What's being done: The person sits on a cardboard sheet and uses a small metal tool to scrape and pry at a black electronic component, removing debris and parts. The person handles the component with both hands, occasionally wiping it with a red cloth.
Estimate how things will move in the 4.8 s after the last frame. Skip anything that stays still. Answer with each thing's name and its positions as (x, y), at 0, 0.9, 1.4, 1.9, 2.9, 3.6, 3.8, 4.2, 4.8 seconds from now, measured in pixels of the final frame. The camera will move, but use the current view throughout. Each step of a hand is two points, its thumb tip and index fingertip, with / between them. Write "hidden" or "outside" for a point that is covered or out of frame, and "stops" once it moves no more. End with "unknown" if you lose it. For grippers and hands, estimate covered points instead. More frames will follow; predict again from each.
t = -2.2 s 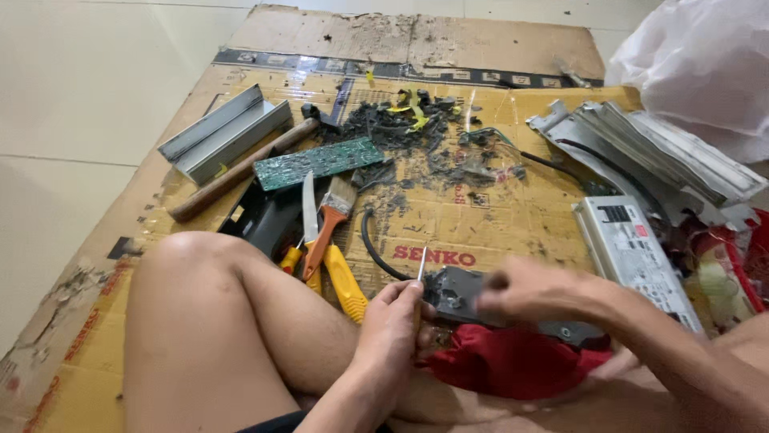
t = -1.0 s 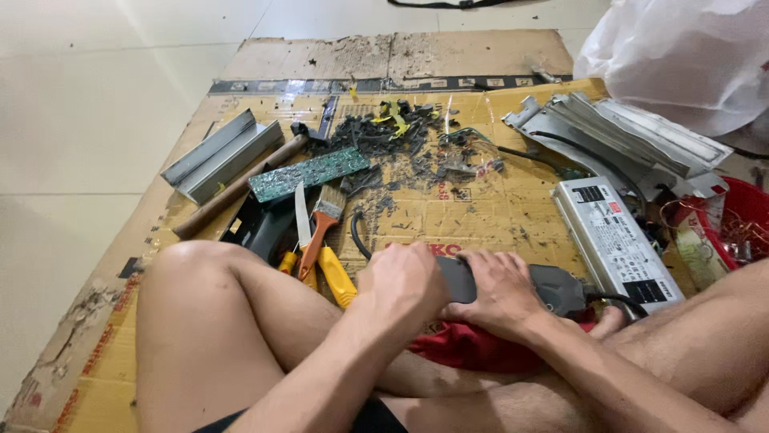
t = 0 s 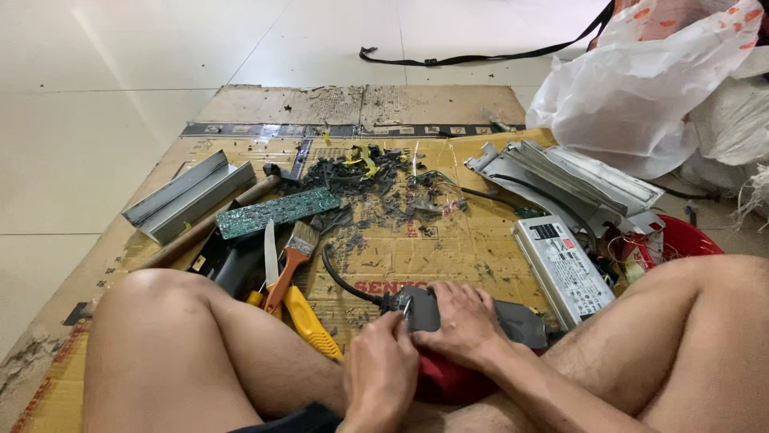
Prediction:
small metal screwdriver: (402, 314) (405, 313) hidden hidden (378, 298) hidden hidden hidden (403, 300)
left hand: (401, 326)/(406, 332) (390, 338)/(398, 344) (395, 302)/(388, 318) (423, 312)/(420, 324) (370, 308)/(385, 296) (392, 313)/(388, 317) (405, 301)/(387, 309) (415, 286)/(404, 302) (402, 330)/(405, 328)
right hand: (410, 333)/(430, 296) (417, 296)/(426, 293) (414, 312)/(427, 293) (421, 309)/(431, 295) (400, 296)/(393, 290) (410, 292)/(407, 282) stops

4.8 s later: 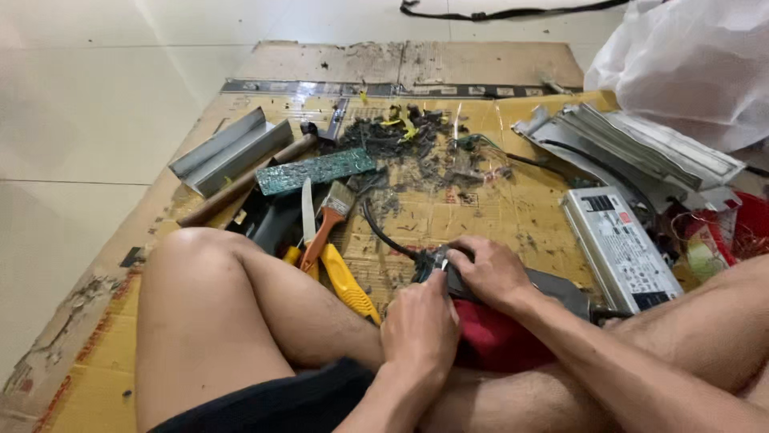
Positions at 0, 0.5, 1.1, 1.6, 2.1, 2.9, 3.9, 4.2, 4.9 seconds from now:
small metal screwdriver: (442, 267) hidden hidden (434, 270) (427, 276) hidden (425, 274) (430, 273) (429, 256)
left hand: (440, 296)/(442, 295) (425, 294)/(439, 305) (424, 290)/(424, 303) (428, 288)/(438, 295) (421, 273)/(428, 272) (412, 273)/(409, 281) (426, 285)/(431, 287) (428, 283)/(428, 281) (424, 266)/(427, 272)
right hand: (449, 256)/(446, 253) (451, 257)/(445, 253) (450, 258)/(444, 252) (448, 256)/(444, 253) (441, 268)/(428, 264) (433, 296)/(452, 247) (444, 292)/(455, 248) (444, 292)/(457, 247) (435, 293)/(456, 248)

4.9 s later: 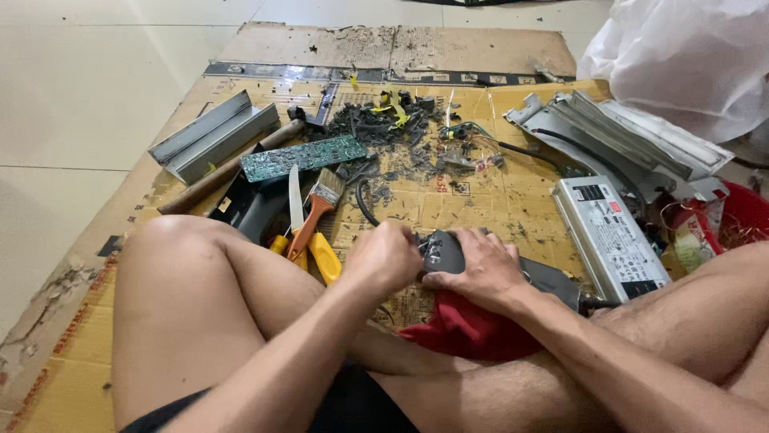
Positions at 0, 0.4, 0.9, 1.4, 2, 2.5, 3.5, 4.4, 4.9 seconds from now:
black potted electronic module with cables: (500, 269) (501, 269) (504, 274) (488, 277) (490, 275) (499, 279) (491, 277) (486, 279) (486, 281)
small metal screwdriver: (421, 243) (423, 244) (426, 244) (405, 250) (414, 256) (413, 261) (410, 270) (409, 261) (409, 260)
left hand: (415, 253)/(419, 259) (431, 238)/(426, 248) (424, 253)/(427, 252) (395, 254)/(402, 253) (409, 267)/(416, 266) (406, 249)/(397, 259) (408, 281)/(415, 279) (400, 264)/(405, 266) (408, 266)/(410, 266)
right hand: (426, 281)/(448, 235) (433, 274)/(446, 235) (441, 271)/(450, 231) (418, 238)/(418, 234) (428, 279)/(457, 252) (422, 295)/(447, 255) (424, 291)/(440, 245) (431, 288)/(450, 252) (425, 258)/(443, 237)

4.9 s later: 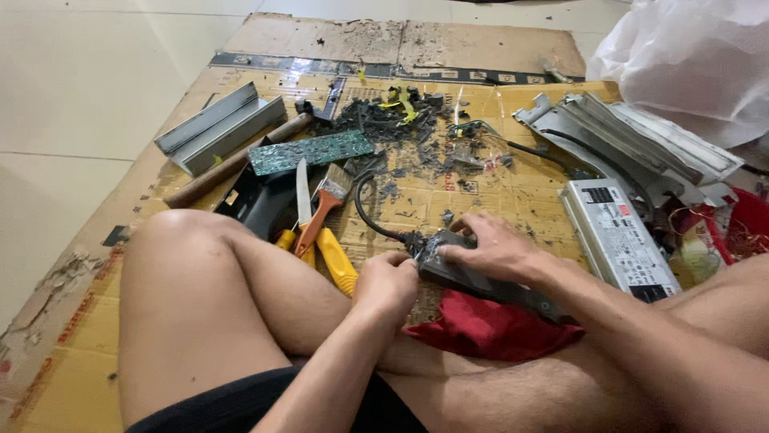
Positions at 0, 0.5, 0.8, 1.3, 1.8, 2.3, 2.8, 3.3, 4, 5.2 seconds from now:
black potted electronic module with cables: (495, 279) (492, 276) (486, 274) (486, 275) (475, 277) (481, 279) (488, 278) (504, 280) (511, 277) (510, 277)
small metal screwdriver: (418, 256) (403, 250) (397, 247) (391, 244) (387, 244) (389, 244) (372, 243) (386, 244) (394, 244) (371, 244)
left hand: (417, 262)/(419, 262) (397, 255)/(403, 257) (392, 249)/(392, 254) (390, 248)/(390, 257) (390, 244)/(392, 257) (393, 243)/(392, 249) (397, 252)/(398, 262) (398, 268)/(409, 263) (411, 268)/(408, 265) (397, 248)/(398, 254)
right hand: (434, 254)/(452, 233) (420, 241)/(406, 236) (413, 240)/(413, 235) (418, 240)/(409, 242) (413, 235)/(409, 236) (416, 255)/(403, 260) (414, 253)/(405, 241) (420, 287)/(420, 242) (430, 286)/(428, 232) (421, 275)/(434, 245)

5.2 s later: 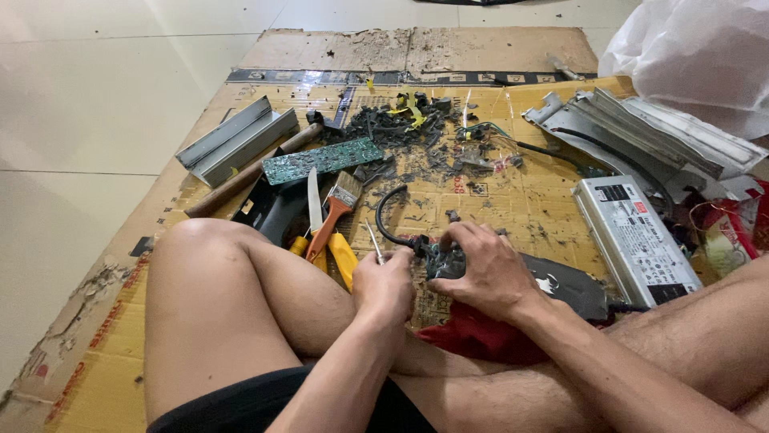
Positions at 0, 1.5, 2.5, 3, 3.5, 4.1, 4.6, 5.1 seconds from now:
black potted electronic module with cables: (517, 279) (512, 282) (515, 285) (513, 278) (513, 281) (513, 283) (512, 281) (506, 290)
small metal screwdriver: (377, 250) (399, 238) (398, 237) (392, 230) (393, 233) (395, 235) (395, 235) (397, 241)
left hand: (402, 253)/(405, 259) (423, 254)/(420, 257) (425, 247)/(418, 258) (422, 243)/(412, 257) (420, 240)/(413, 256) (419, 242)/(414, 255) (419, 243)/(414, 253) (422, 262)/(421, 250)
right hand: (427, 280)/(439, 249) (423, 261)/(427, 255) (422, 256)/(425, 259) (420, 256)/(427, 258) (426, 250)/(430, 254) (426, 262)/(426, 259) (425, 255)/(428, 257) (421, 260)/(424, 257)

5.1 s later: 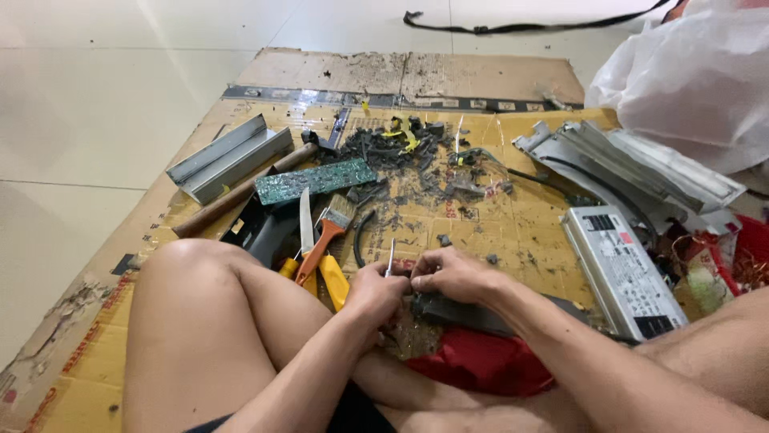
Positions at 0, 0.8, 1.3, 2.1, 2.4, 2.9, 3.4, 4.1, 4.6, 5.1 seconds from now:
left hand: (415, 285)/(414, 272) (409, 278)/(404, 279) (401, 277)/(401, 278) (405, 277)/(406, 276) stops
right hand: (413, 282)/(416, 279) (414, 267)/(415, 274) (414, 275)/(418, 280) (412, 267)/(420, 276) (417, 266)/(424, 278) stops

